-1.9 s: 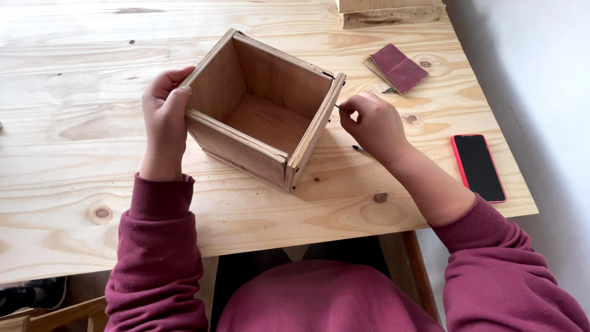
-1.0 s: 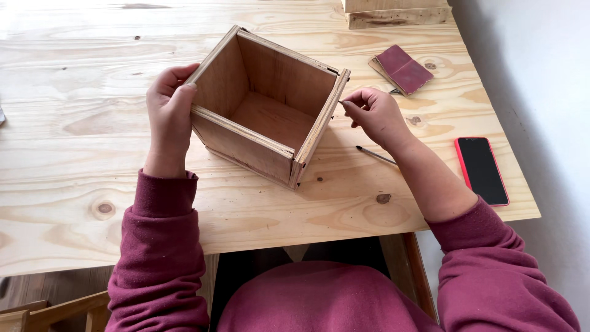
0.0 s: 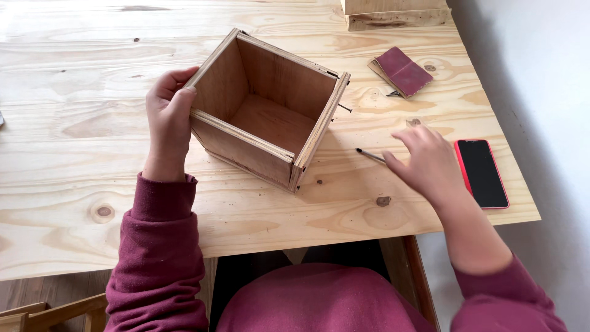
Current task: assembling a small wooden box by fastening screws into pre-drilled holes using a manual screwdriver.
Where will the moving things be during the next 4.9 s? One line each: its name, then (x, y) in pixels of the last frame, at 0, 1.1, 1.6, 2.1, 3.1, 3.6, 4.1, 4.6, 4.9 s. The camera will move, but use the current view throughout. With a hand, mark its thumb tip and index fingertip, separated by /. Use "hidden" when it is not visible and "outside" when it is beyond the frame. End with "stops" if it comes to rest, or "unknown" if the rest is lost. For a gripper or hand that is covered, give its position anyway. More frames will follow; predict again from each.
yellow-handled screwdriver: (395, 167) (397, 143) (395, 142) (394, 143) (393, 144) (400, 131) (397, 135) (397, 131) (399, 128)
right hand: (384, 153)/(392, 136) (396, 152)/(402, 137) (394, 152)/(401, 137) (393, 152)/(399, 136) (391, 156)/(401, 138) (407, 141)/(408, 127) (398, 146)/(414, 130) (403, 148)/(415, 132) (406, 139)/(413, 126)

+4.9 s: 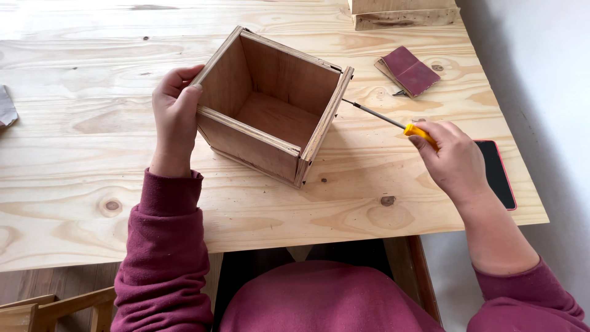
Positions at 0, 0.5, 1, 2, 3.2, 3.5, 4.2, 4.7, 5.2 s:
right hand: (410, 139)/(417, 126) (418, 147)/(427, 129) (449, 136)/(454, 124) (447, 122)/(437, 132) (405, 140)/(421, 126) (404, 138)/(413, 128) (397, 136)/(412, 132) (395, 133)/(410, 133) (393, 130)/(408, 129)

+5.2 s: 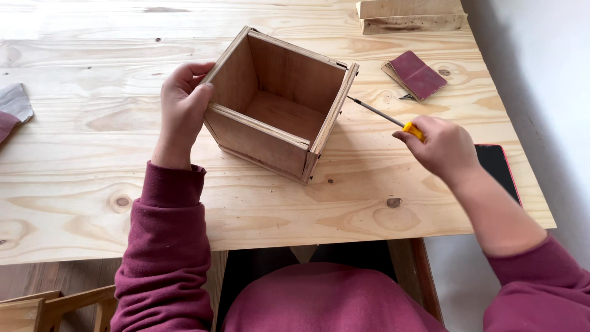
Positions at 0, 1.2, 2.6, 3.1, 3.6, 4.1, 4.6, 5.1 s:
yellow-handled screwdriver: (403, 125) (401, 143) (390, 143) (394, 160) (397, 162) (399, 158) (403, 154) (400, 151)
black screw: (350, 98) (354, 108) (355, 114) stops
left hand: (208, 87)/(213, 64) (212, 88)/(224, 60) (214, 87)/(226, 57) (218, 76)/(198, 45) (425, 189)/(414, 195) (420, 211)/(416, 195) (344, 156)/(320, 128) (326, 147)/(317, 131)
right hand: (399, 132)/(414, 131) (387, 155)/(405, 152) (370, 134)/(388, 152) (375, 133)/(376, 159) (403, 109)/(367, 119) (402, 172)/(398, 166) (403, 166)/(405, 148) (401, 162)/(404, 145)

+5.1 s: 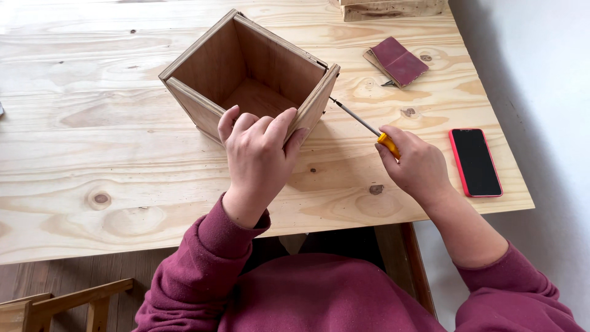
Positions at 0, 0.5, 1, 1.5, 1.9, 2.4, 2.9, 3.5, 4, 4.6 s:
yellow-handled screwdriver: (379, 135) (378, 134) (375, 135) (373, 138) (368, 141) (378, 132) (372, 138) (377, 128) (373, 125) (375, 124)
black screw: (332, 99) (331, 99) (327, 98) (327, 100) (323, 98) (323, 98) (325, 97) (323, 96) stops
right hand: (380, 146)/(383, 129) (381, 145)/(389, 139) (375, 137)/(378, 142) (369, 137)/(376, 150) (365, 149)/(372, 141) (373, 139)/(385, 133) (372, 148)/(382, 138) (377, 135)/(388, 124) (372, 133)/(382, 121) (375, 131)/(385, 127)

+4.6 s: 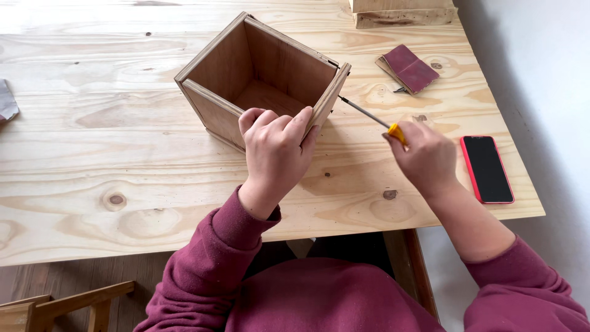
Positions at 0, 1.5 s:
right hand: (389, 136)/(398, 132) (369, 134)/(381, 144)

